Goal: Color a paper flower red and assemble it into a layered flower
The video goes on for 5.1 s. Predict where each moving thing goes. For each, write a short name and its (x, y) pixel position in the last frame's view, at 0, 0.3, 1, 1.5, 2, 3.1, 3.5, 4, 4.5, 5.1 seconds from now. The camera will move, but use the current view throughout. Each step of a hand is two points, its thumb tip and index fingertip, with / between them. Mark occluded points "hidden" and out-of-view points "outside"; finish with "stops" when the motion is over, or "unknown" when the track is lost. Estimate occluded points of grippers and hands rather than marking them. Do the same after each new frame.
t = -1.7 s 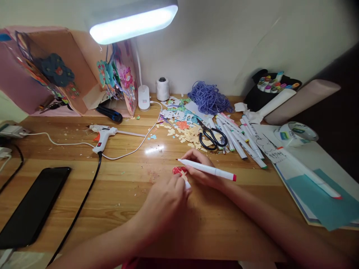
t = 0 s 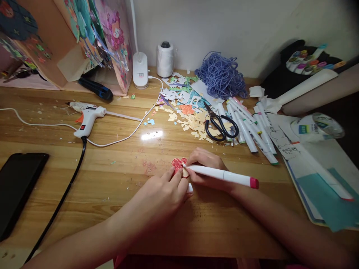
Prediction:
white marker with red end: (222, 175) (222, 172) (221, 173) (222, 165) (224, 171) (225, 165) (225, 165) (227, 168) (226, 171) (227, 174)

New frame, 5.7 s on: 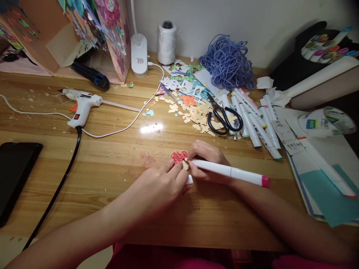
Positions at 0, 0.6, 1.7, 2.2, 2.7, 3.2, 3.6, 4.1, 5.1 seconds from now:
white marker with red end: (229, 172) (228, 159) (227, 152) (228, 154) (227, 154) (239, 145) (230, 185) (220, 189) (214, 151)
red-colored paper flower: (180, 158) (180, 158) (180, 158) (180, 159) (180, 159) (180, 156) (179, 159) (176, 161) (171, 161)
white marker cap: (190, 179) (189, 180) (190, 180) (190, 180) (190, 180) (187, 171) (170, 147) (166, 143) (192, 189)
left hand: (184, 184)/(185, 176) (187, 184)/(185, 176) (187, 184)/(184, 175) (187, 184)/(185, 174) (188, 184)/(184, 177) (188, 176)/(179, 176) (174, 149)/(170, 158) (172, 143)/(163, 154) (191, 189)/(186, 181)
right hand: (194, 163)/(192, 164) (189, 158)/(192, 162) (189, 154)/(193, 159) (188, 154)/(194, 160) (188, 154)/(192, 157) (196, 147)/(200, 154) (189, 167)/(184, 162) (190, 166)/(189, 167) (183, 163)/(183, 162)

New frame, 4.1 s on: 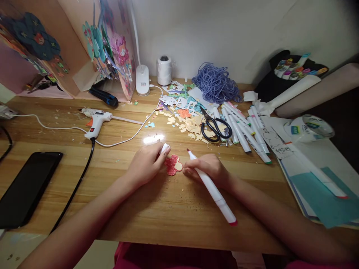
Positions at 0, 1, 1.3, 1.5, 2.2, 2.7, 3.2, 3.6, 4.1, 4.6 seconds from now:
white marker with red end: (212, 188) (205, 156) (208, 163) (207, 163) (209, 166) (210, 169) (211, 165) (211, 164) stops
white marker cap: (165, 149) (188, 189) stops
left hand: (170, 149)/(163, 159) (187, 189)/(183, 182) (186, 188)/(182, 182) (187, 185)/(181, 183) (187, 187)/(180, 185) stops

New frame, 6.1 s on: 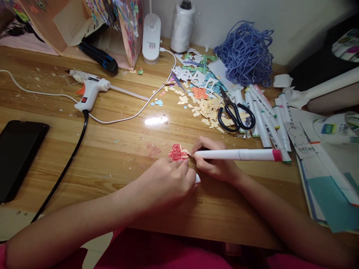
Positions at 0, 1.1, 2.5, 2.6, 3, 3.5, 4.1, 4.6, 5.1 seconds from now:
white marker with red end: (237, 155) (237, 153) (237, 164) (238, 163) (235, 162) (234, 162) (235, 147) (231, 140) (229, 138)
right hand: (195, 157)/(196, 158) (195, 155)/(198, 156) (196, 159)/(196, 161) (197, 159)/(196, 161) (196, 157)/(195, 158) (195, 157)/(194, 158) (193, 152)/(197, 155) (191, 149)/(197, 152) (191, 148)/(197, 152)

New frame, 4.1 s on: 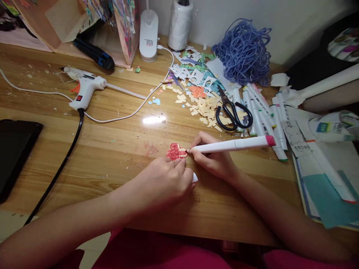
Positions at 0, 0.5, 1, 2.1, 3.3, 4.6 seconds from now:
white marker with red end: (232, 146) (228, 138) (227, 137) (233, 142) (233, 145) (231, 155)

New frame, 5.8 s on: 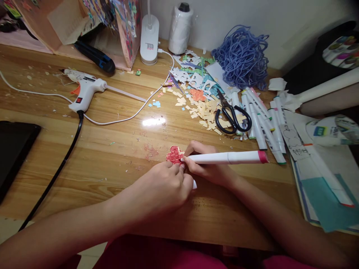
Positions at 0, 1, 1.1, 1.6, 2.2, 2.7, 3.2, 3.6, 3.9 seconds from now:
white marker with red end: (226, 158) (218, 141) (219, 142) (228, 151) (235, 163) (236, 161) (237, 159) (235, 164) (235, 162)
right hand: (185, 160)/(189, 162) (180, 153)/(188, 159) (181, 153)/(188, 158) (184, 157)/(190, 161) (188, 161)/(192, 164) (190, 160)/(193, 161) stops

